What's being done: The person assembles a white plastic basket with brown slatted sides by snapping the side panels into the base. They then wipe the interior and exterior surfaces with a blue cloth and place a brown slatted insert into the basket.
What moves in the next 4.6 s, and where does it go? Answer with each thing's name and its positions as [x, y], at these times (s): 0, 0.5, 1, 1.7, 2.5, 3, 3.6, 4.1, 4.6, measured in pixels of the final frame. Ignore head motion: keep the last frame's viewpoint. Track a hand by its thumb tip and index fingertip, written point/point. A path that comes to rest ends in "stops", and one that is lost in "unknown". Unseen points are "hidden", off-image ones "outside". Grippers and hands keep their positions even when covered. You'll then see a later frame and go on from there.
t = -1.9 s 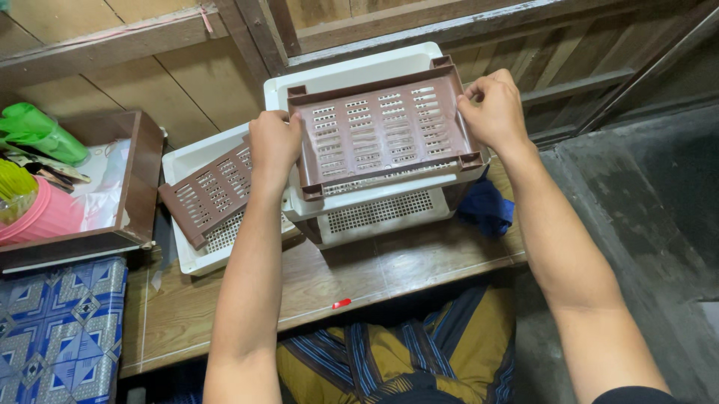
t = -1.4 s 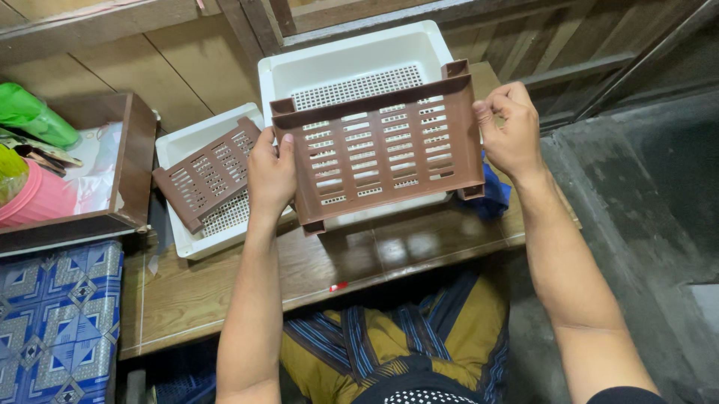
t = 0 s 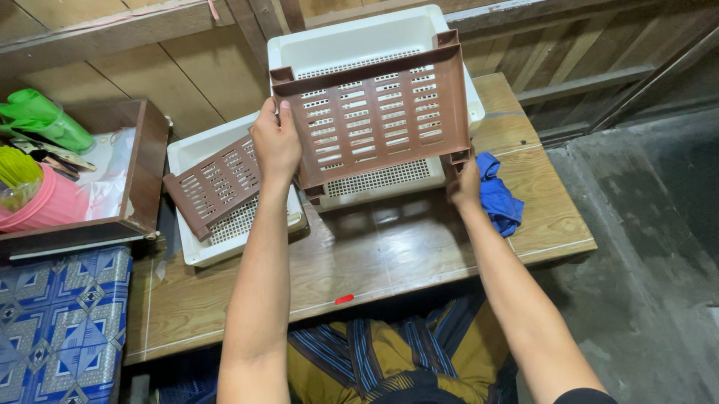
brown slatted plastic panel: [374, 121] [389, 138] [390, 215] [375, 218] [378, 221] [377, 225] [385, 220] stops
blue cloth: [497, 200] [497, 200] [497, 200] [471, 182] [387, 192] [393, 186] [391, 232] [385, 245] [400, 170]
left hand: [285, 100]/[290, 99] [293, 126]/[298, 116] [313, 235]/[312, 226] [327, 243]/[329, 241] [320, 242]/[321, 238] [320, 243]/[326, 242] [325, 226]/[326, 222] [327, 227]/[325, 218] [330, 229]/[325, 219]
right hand: [445, 156]/[455, 140] [508, 164]/[478, 149] [464, 210]/[452, 206] [459, 207]/[468, 178] [388, 215]/[385, 184] [402, 198]/[397, 180] [394, 255]/[389, 237] [378, 267]/[377, 247] [403, 189]/[407, 170]

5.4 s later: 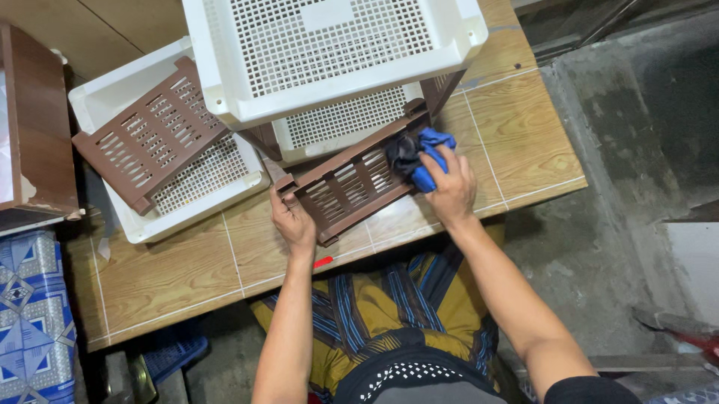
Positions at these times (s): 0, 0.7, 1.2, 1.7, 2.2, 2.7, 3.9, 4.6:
brown slatted plastic panel: [359, 177] [361, 176] [356, 192] [356, 206] [355, 214] [373, 203] [400, 219] [400, 219]
white tiered basket rack: [335, 50] [335, 50] [335, 50] [335, 50] [335, 50] [335, 50] [341, 40] [341, 37]
blue cloth: [420, 158] [343, 185] [451, 164] [510, 164] [531, 198] stops
left hand: [290, 192]/[290, 179] [293, 199]/[288, 184] [286, 193]/[283, 181] [272, 193]/[275, 176] [265, 183]/[275, 169] [290, 178]/[295, 175] [295, 178]/[273, 174] [287, 165]/[261, 153]
right hand: [421, 175]/[423, 156] [356, 206]/[349, 178] [452, 175]/[461, 153] [460, 161]/[464, 129] [481, 120]/[489, 103] [444, 168]/[442, 160] [432, 137]/[451, 112] [431, 129]/[440, 114]

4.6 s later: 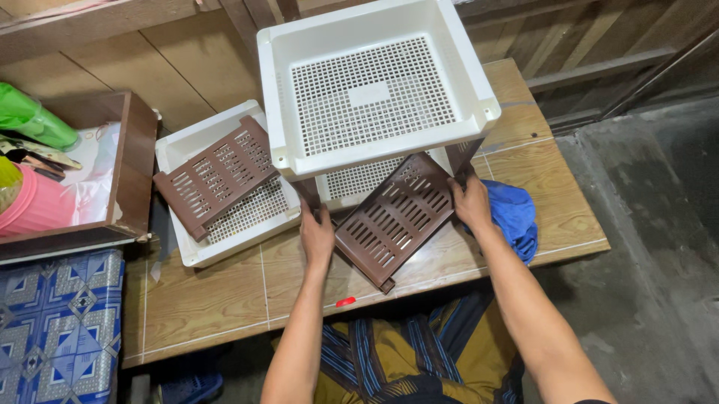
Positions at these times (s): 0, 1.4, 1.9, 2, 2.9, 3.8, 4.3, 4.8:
brown slatted plastic panel: [397, 220] [397, 220] [415, 240] [416, 238] [444, 250] [479, 186] [389, 133] [378, 144]
white tiered basket rack: [373, 105] [379, 130] [378, 132] [378, 129] [395, 142] [381, 144] [381, 144] [383, 137]
left hand: [323, 206]/[301, 195] [350, 237]/[324, 214] [355, 240]/[321, 220] [356, 239]/[325, 221] [379, 263]/[351, 252] [258, 213]/[272, 210] [254, 123]/[261, 105] [263, 120]/[268, 105]
right hand: [451, 181]/[459, 168] [471, 231]/[494, 225] [469, 206]/[497, 199] [468, 207]/[492, 200] [496, 199]/[494, 195] [578, 118]/[573, 112] [482, 67]/[488, 63] [509, 102]/[524, 87]

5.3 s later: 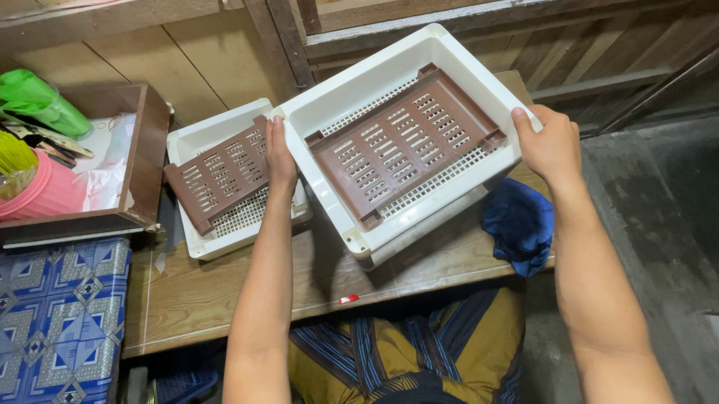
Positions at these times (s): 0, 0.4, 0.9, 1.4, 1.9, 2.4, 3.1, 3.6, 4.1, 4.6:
brown slatted plastic panel: [403, 144] [403, 144] [403, 144] [403, 144] [422, 155] [436, 67] outside outside outside outside
white tiered basket rack: [402, 146] [404, 149] [402, 157] stops
left hand: [273, 120]/[281, 113] [281, 147]/[276, 139] [307, 204]/[295, 197] [353, 182]/[339, 174] [352, 171]/[345, 171] [348, 66]/[338, 53] [349, 22]/[355, 13] [358, 36]/[360, 23] [355, 34]/[357, 20] [352, 43]/[353, 31]
right hand: [516, 110]/[521, 110] [511, 85]/[515, 80] [487, 66]/[493, 54] [441, 106]/[448, 92] [452, 99]/[457, 76] [495, 34]/[490, 24] outside outside [537, 2]/outside [526, 25]/[529, 6]

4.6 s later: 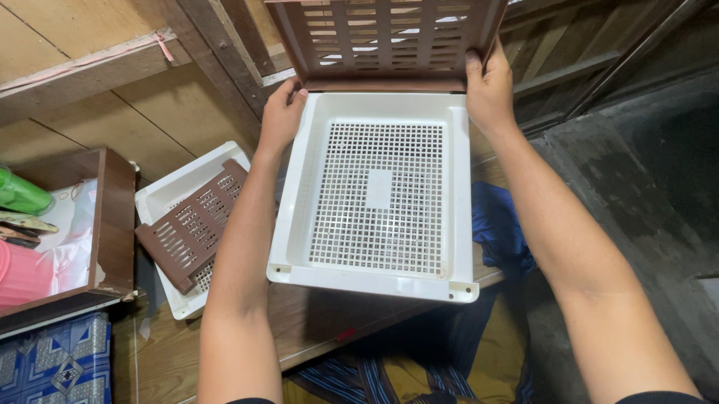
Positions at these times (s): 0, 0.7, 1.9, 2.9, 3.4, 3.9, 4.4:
brown slatted plastic panel: [384, 38] [367, 52] [361, 57] stops
white tiered basket rack: [379, 195] [394, 207] stops
left hand: [304, 91]/[304, 77] [289, 119]/[288, 107] [293, 111]/[299, 97] stops
right hand: [472, 55]/[471, 36] [454, 71]/[437, 72] [447, 80]/[437, 88] [442, 82]/[433, 90] [449, 71]/[446, 98] [447, 72]/[445, 94] [449, 71]/[443, 90]

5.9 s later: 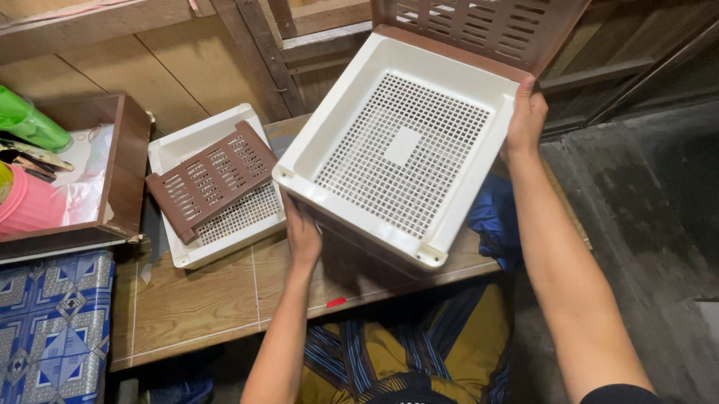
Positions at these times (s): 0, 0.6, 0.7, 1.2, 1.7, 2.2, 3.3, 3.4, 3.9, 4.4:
brown slatted plastic panel: [476, 25] [500, 32] [501, 32] [531, 40] [527, 49] [503, 45] stops
white tiered basket rack: [401, 150] [395, 140] [395, 138] [396, 118] [392, 111] [389, 106] stops
brown slatted plastic panel: [213, 181] [213, 181] [213, 181] [213, 181] [213, 181] [213, 181] [224, 178] [219, 184] [298, 266] [372, 256]
left hand: [302, 202]/[282, 182] [389, 253]/[342, 215] [407, 259]/[343, 216] [358, 212]/[322, 165] [337, 188]/[324, 161] [304, 207]/[286, 181] [194, 230]/[160, 222] [195, 240]/[158, 231] [249, 278]/[244, 262] [301, 274]/[315, 258]
right hand: [531, 80]/[508, 80] [527, 107]/[516, 99] [526, 106]/[509, 109] [518, 122]/[512, 112] [498, 134]/[502, 126] [381, 218]/[383, 214] [280, 178]/[286, 166] [281, 190]/[286, 174] [371, 252]/[363, 242] [436, 243]/[426, 238]

